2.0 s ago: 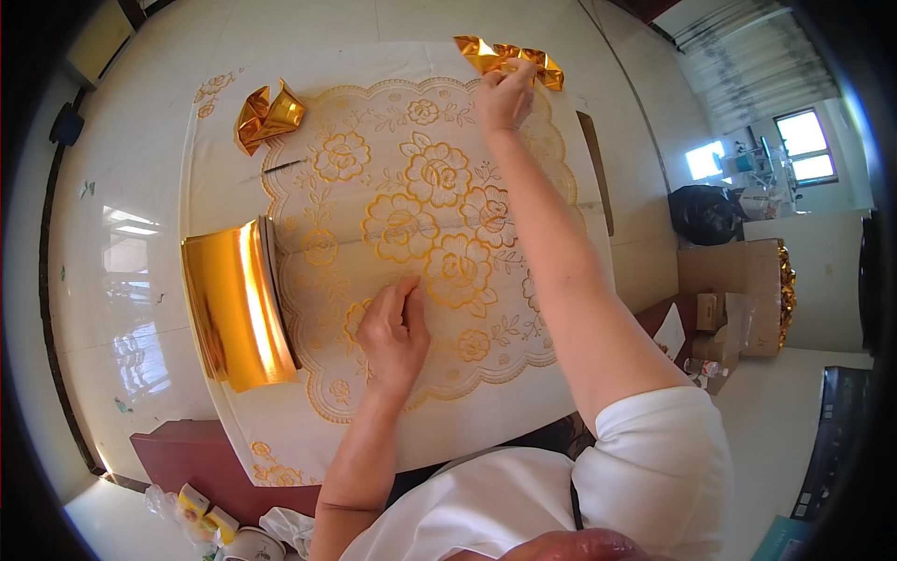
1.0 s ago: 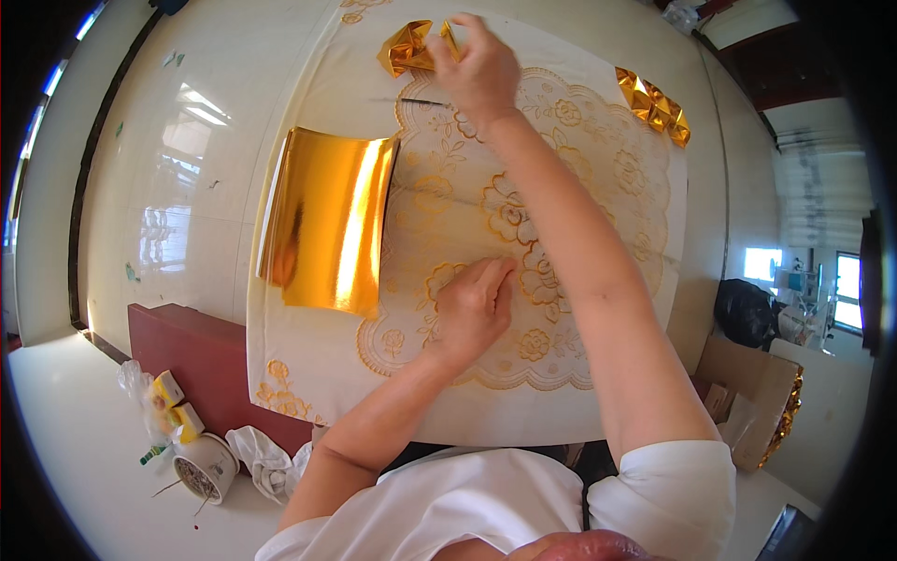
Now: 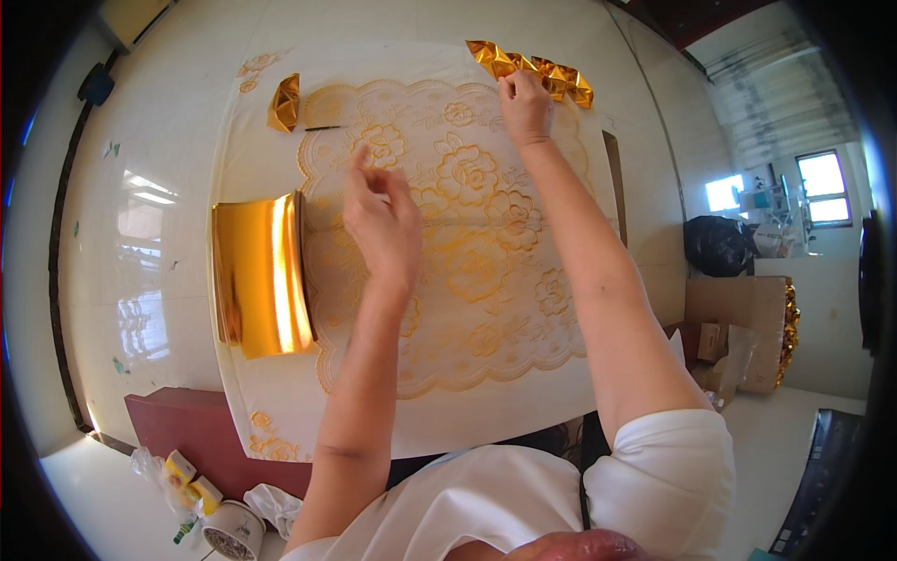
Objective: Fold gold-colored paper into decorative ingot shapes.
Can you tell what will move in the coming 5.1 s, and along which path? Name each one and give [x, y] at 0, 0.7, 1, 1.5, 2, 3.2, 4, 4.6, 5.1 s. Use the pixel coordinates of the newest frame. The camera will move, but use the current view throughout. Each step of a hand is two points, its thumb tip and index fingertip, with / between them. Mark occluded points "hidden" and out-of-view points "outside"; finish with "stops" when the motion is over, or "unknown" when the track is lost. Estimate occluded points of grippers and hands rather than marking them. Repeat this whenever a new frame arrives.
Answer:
gold paper ingot: [285, 104] [285, 104] [293, 92] [347, 70] [450, 52] [455, 61] [455, 61] hidden hidden
gold foil sheet with white back: hidden hidden hidden hidden hidden hidden [241, 250] [261, 274] [467, 360]
left hand: [399, 172]/[377, 150] [307, 125]/[245, 128] [304, 110]/[256, 110] [362, 92]/[352, 89] [460, 72]/[461, 72] [484, 251]/[481, 252] [277, 327]/[258, 285] [251, 309]/[255, 315] [449, 400]/[452, 391]
right hand: [501, 78]/[508, 82] [499, 123]/[501, 120] [553, 210]/[554, 209] [526, 207]/[527, 205] [523, 244]/[523, 245] [524, 229]/[522, 229] [534, 353]/[531, 353] [539, 363]/[543, 354] [489, 372]/[471, 370]

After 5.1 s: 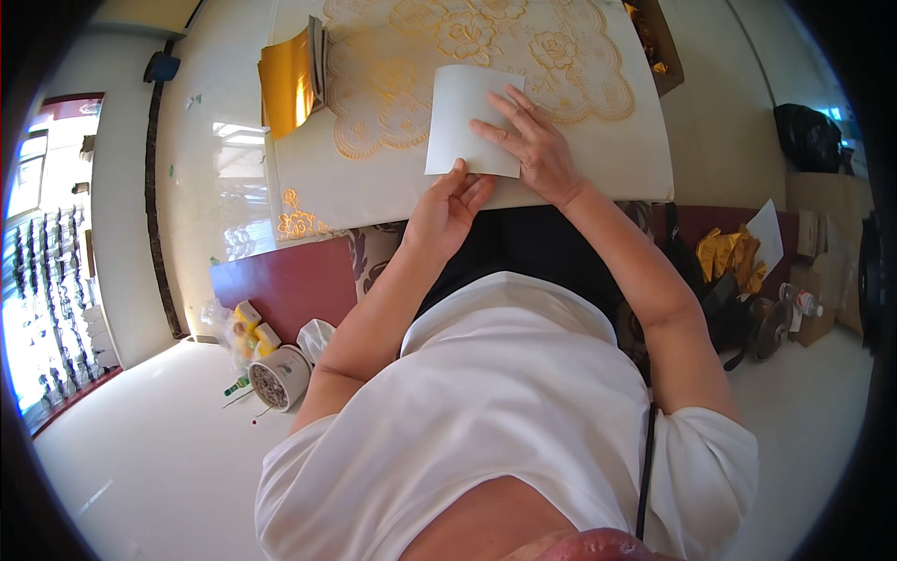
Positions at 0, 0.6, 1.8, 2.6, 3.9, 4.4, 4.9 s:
gold foil sheet with white back: [474, 121] [487, 133] stops
left hand: [460, 165]/[468, 162] [516, 236]/[519, 186] [531, 212]/[505, 136] unknown
right hand: [506, 142]/[473, 123] [513, 144]/[518, 129] [508, 128]/[525, 86] [522, 124]/[529, 94] [508, 181]/[505, 143] [509, 193]/[494, 158] [549, 163]/[548, 140]

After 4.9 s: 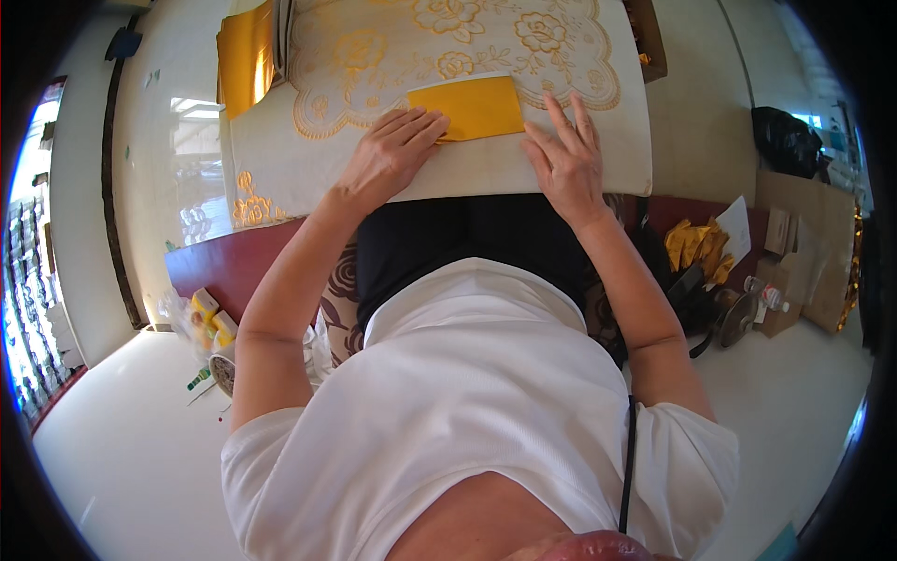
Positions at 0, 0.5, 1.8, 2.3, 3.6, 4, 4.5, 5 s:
left hand: [431, 148]/[442, 122] [426, 139]/[435, 127] [432, 121]/[414, 122] [433, 118]/[423, 98] [426, 141]/[431, 116] [425, 128]/[434, 113] [424, 111]/[410, 112] [427, 112]/[403, 117]
right hand: [524, 148]/[525, 124] [478, 148]/[467, 118] [502, 111]/[522, 114] [500, 107]/[524, 112] [485, 133]/[488, 104] [490, 118]/[492, 103] [501, 98]/[510, 95] [496, 96]/[514, 97]

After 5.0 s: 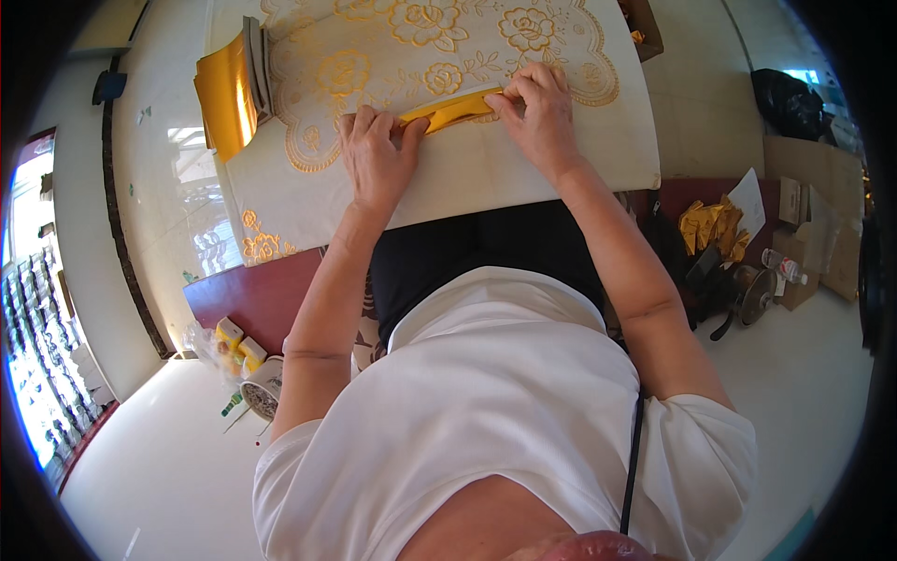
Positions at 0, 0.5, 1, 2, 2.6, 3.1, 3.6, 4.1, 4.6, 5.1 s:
left hand: [421, 127]/[398, 136] [455, 131]/[444, 95] [508, 173]/[475, 101] unknown
right hand: [490, 101]/[509, 101] [490, 102]/[510, 104] [485, 101]/[500, 88] [449, 165]/[451, 104] [475, 157]/[480, 102] [472, 160]/[476, 106] [475, 144]/[478, 93] [495, 141]/[493, 99] [473, 102]/[466, 71] [464, 122]/[469, 111]

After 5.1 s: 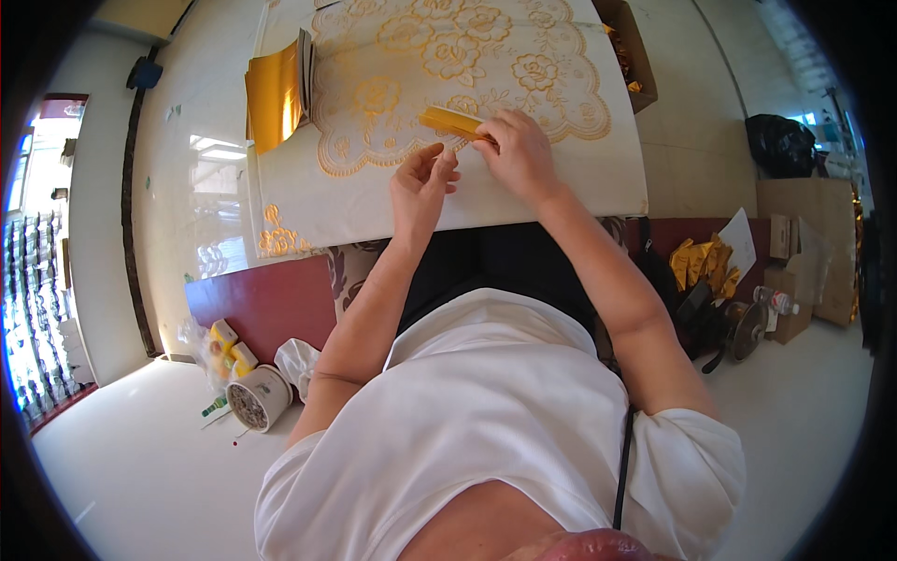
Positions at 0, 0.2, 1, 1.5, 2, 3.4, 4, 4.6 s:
gold foil sheet with white back: [460, 125] [445, 132] [449, 165] [451, 148] [455, 154] [446, 149] [445, 142] [439, 153]
left hand: [451, 157]/[445, 149] [443, 141]/[451, 144] [435, 148]/[445, 139] [467, 195]/[469, 176] [478, 203]/[474, 177] [447, 172]/[445, 147] [448, 175]/[454, 161] [214, 141]/[219, 141]
right hand: [476, 150]/[482, 141] [457, 172]/[461, 162] [467, 144]/[461, 153] [477, 147]/[477, 159] [480, 158]/[479, 168] [482, 159]/[491, 129] [462, 195]/[459, 166] [621, 74]/[625, 68]

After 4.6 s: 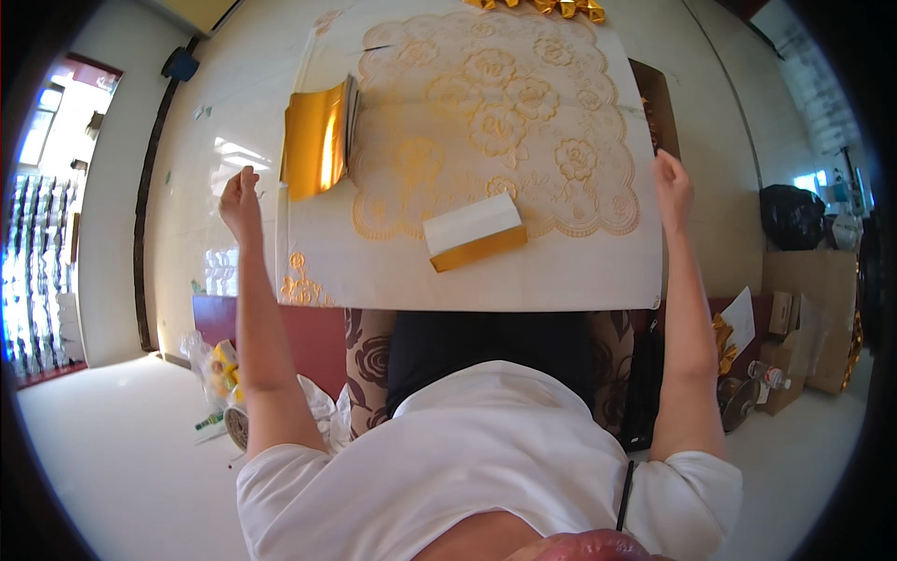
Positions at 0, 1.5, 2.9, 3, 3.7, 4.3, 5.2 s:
gold paper ingot: [541, 3] [541, 3] [541, 3] [541, 3] [541, 3] [541, 3] [507, 1]
stack of gold foil sheets: [318, 137] [356, 99] [381, 116] stops
white tablecloth with gold floral pattern: [474, 119] [474, 124] [483, 131] [482, 135] [472, 136] [485, 137] [469, 144]
left hand: [244, 171]/[249, 171] [318, 110]/[332, 116] [293, 94]/[287, 104] [285, 95]/[282, 108] [276, 96]/[271, 107] [287, 78]/[282, 92] [286, 60]/[280, 69]
right hand: [651, 159]/[655, 151] [602, 64]/[602, 60] [627, 46]/[631, 48] [624, 47]/[625, 49] [616, 40]/[621, 46] outside outside

